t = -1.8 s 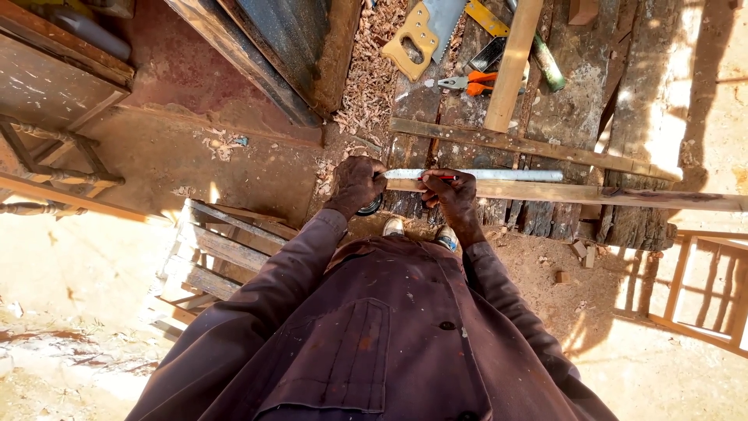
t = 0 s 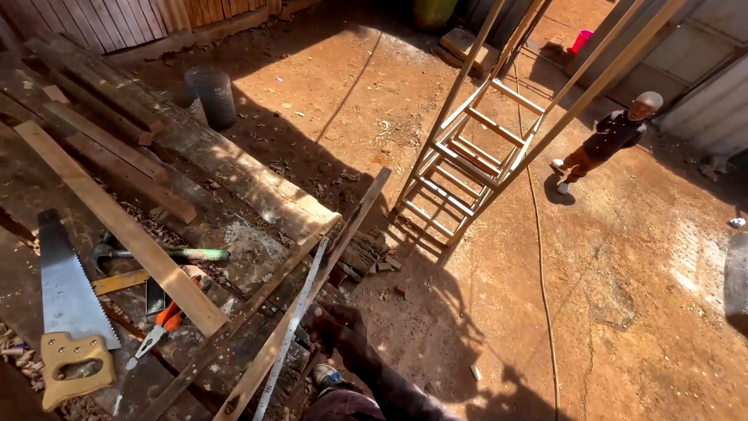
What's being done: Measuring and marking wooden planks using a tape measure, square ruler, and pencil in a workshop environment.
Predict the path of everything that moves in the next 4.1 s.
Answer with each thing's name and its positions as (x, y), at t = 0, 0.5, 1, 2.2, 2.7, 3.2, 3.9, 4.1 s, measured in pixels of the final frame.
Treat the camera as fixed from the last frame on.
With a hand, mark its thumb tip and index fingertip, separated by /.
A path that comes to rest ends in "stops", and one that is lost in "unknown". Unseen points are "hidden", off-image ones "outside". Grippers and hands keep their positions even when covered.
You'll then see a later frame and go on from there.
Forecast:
black tape measure: (286, 339) (309, 341) (304, 354) outside (136, 385) stops
right hand: (315, 311)/(315, 330) (304, 323)/(308, 341) (324, 289)/(315, 310) (309, 402)/(329, 402) (353, 399)/(355, 400) (361, 344)/(345, 354) (366, 251)/(382, 255) (387, 253)/(395, 262)

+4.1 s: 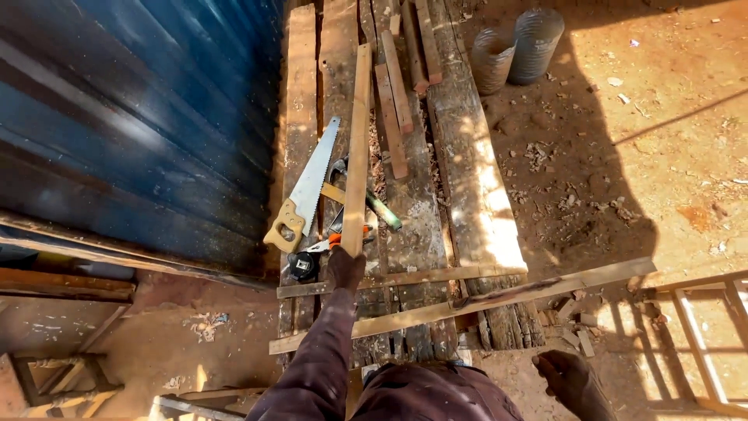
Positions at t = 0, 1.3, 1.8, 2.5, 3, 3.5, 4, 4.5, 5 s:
plain light wooden plank: (358, 150) hidden (454, 261) (447, 264) (435, 277) (454, 279) (500, 297) (440, 199) (286, 223)
right hand: (535, 357)/(539, 373) (478, 295)/(475, 304) (438, 265)/(436, 268) (386, 315)/(393, 317) (451, 329)/(459, 344) (469, 344)/(486, 362) (511, 352)/(503, 359) (464, 348)/(469, 332) (504, 385)/(509, 343)

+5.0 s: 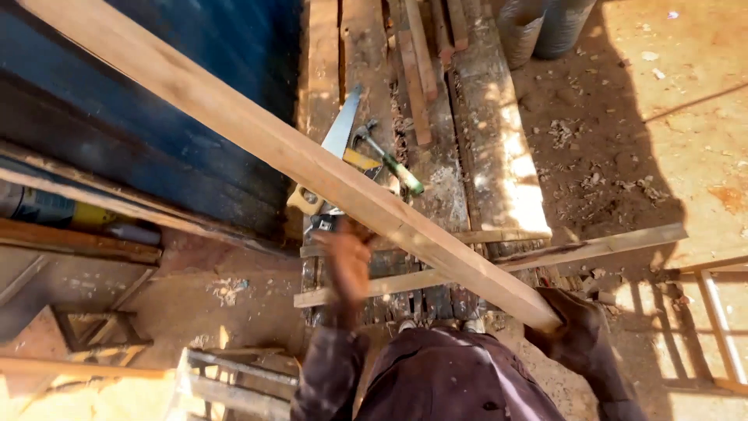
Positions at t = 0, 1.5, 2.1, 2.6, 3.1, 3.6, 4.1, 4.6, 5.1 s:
red pencil: hidden (605, 262) (591, 275) hidden hidden hidden hidden hidden hidden
wooden plank with dark knot and streak: (497, 265) (497, 265) (497, 265) (497, 265) (497, 265) (420, 272) (412, 261) (420, 266) (411, 271)
plain light wooden plank: (316, 170) (454, 290) (475, 283) (471, 282) (447, 276) (429, 286) (417, 277) (426, 281) (418, 288)
left hand: (319, 243)/(356, 215) (330, 300)/(346, 302) (343, 296)/(370, 306) (349, 294)/(374, 303) (361, 289)/(376, 294) (426, 285)/(405, 274) (402, 266)/(401, 258) (399, 271)/(397, 262) (394, 288)/(384, 266)
right hand: (526, 329)/(534, 290) (577, 284)/(589, 268) (565, 287)/(574, 280) (578, 286)/(580, 276) (584, 289)/(591, 286) unknown

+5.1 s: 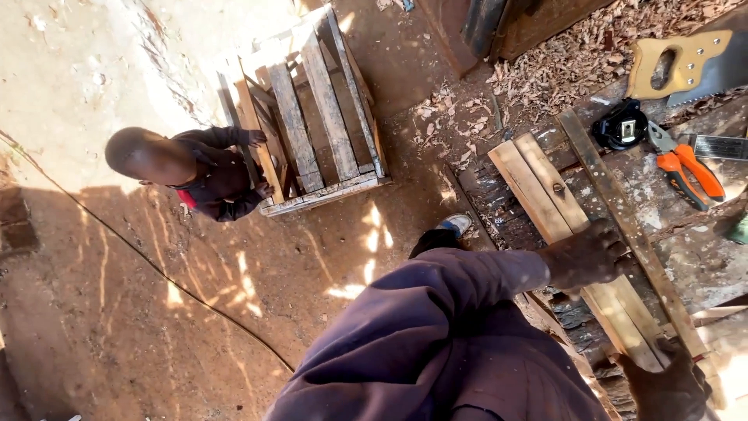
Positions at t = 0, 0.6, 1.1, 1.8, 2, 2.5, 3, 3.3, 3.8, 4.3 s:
wooden plank with dark knot and streak: (619, 281) (630, 303) (640, 310) (643, 299) (643, 304) (646, 320) (646, 322) (644, 313) (644, 313) (649, 319)
plain light wooden plank: (594, 290) (605, 307) (616, 312) (617, 304) (616, 309) (621, 324) (621, 326) (619, 317) (624, 320) (629, 326)
left hand: (591, 274)/(623, 256) (514, 156)/(503, 127) (530, 166)/(520, 128) (542, 164)/(530, 141) (539, 158)/(526, 146) (531, 155)/(525, 143) (532, 151)/(519, 156) (533, 151)/(523, 140) (562, 275)/(622, 242) (579, 284)/(617, 248)
right hand: (615, 353)/(661, 348) (620, 352)/(663, 342) (615, 348)/(661, 338) (622, 348)/(668, 344) (621, 347)/(666, 344) (618, 350)/(661, 341) (618, 348)/(662, 341) (623, 348)/(664, 339) (614, 344)/(678, 341) (621, 351)/(687, 349)

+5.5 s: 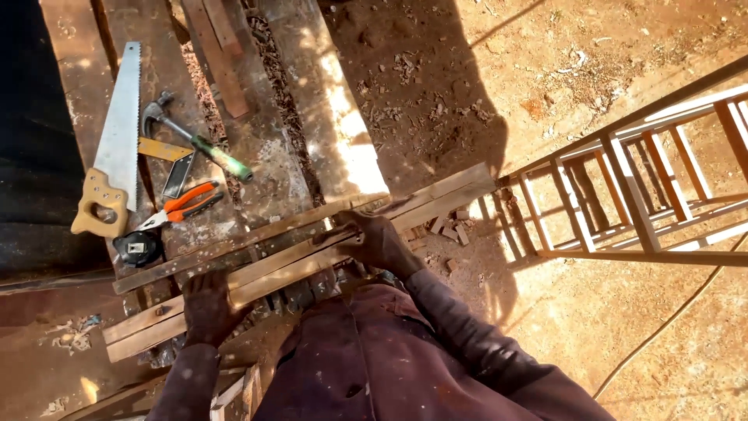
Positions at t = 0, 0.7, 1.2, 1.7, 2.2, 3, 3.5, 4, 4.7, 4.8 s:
red pencil: hidden hidden hidden hidden hidden hidden (221, 130) (272, 165) (366, 228) (388, 233)
wooden plank with dark knot and streak: (306, 248) (321, 240) (335, 228) (331, 230) (324, 244) stops
plain light wooden plank: (310, 264) (326, 256) (340, 245) (337, 247) (330, 261) stops
yellow and black try square: (169, 152) (169, 152) (169, 152) (169, 152) (169, 152) (169, 152) (169, 152) (156, 146) (329, 218) (353, 214)
left hand: (259, 307)/(227, 274) (253, 297)/(232, 266) (259, 296)/(235, 266) (245, 295)/(231, 271) (234, 283)/(235, 273) (223, 289)/(221, 280) (244, 299)/(204, 257) (249, 294)/(216, 259) (255, 302)/(233, 263) (253, 297)/(234, 261)
right hand: (335, 250)/(338, 215) (485, 184)/(494, 165) (485, 185)/(495, 177) (417, 197)/(417, 195) (222, 164)/(224, 167) (212, 163)/(225, 152) (226, 151)/(219, 151) (147, 154)/(170, 153) (352, 227)/(347, 246) (373, 231)/(371, 247)

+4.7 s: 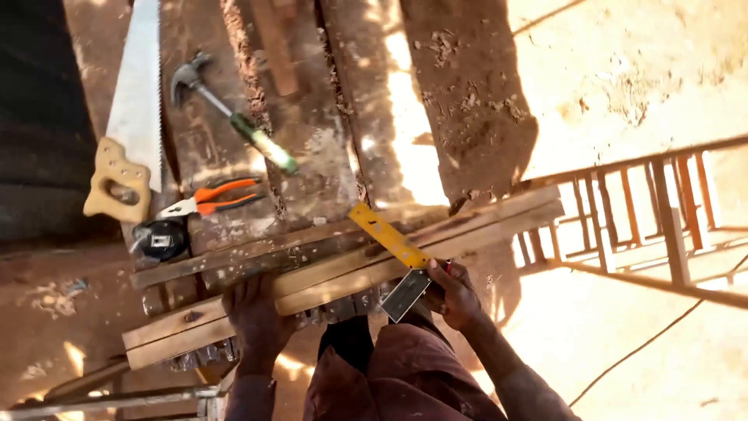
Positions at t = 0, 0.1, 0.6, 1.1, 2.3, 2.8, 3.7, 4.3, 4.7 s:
red pencil: (445, 267) (468, 275) (543, 277) (570, 273) (523, 276) (500, 278) (438, 300) (394, 316) (397, 305)
yellow and black try square: (395, 242) (421, 241) (492, 233) (520, 238) (483, 236) (458, 241) (399, 261) (358, 274) (360, 263)
left hand: (294, 321)/(275, 276) (296, 317)/(277, 276) (334, 315)/(319, 261) (380, 301)/(358, 262) (353, 320)/(345, 315) (375, 305)/(361, 297) (372, 317)/(344, 292) (384, 345)/(352, 280) (375, 333)/(362, 276)
right hand: (429, 263)/(421, 283) (451, 269)/(447, 287) (525, 272)/(532, 291) (550, 276)/(550, 292) (502, 274)/(503, 285) (476, 284)/(476, 284) (412, 308)/(411, 304) (370, 320)/(371, 321) (371, 309)/(374, 314)

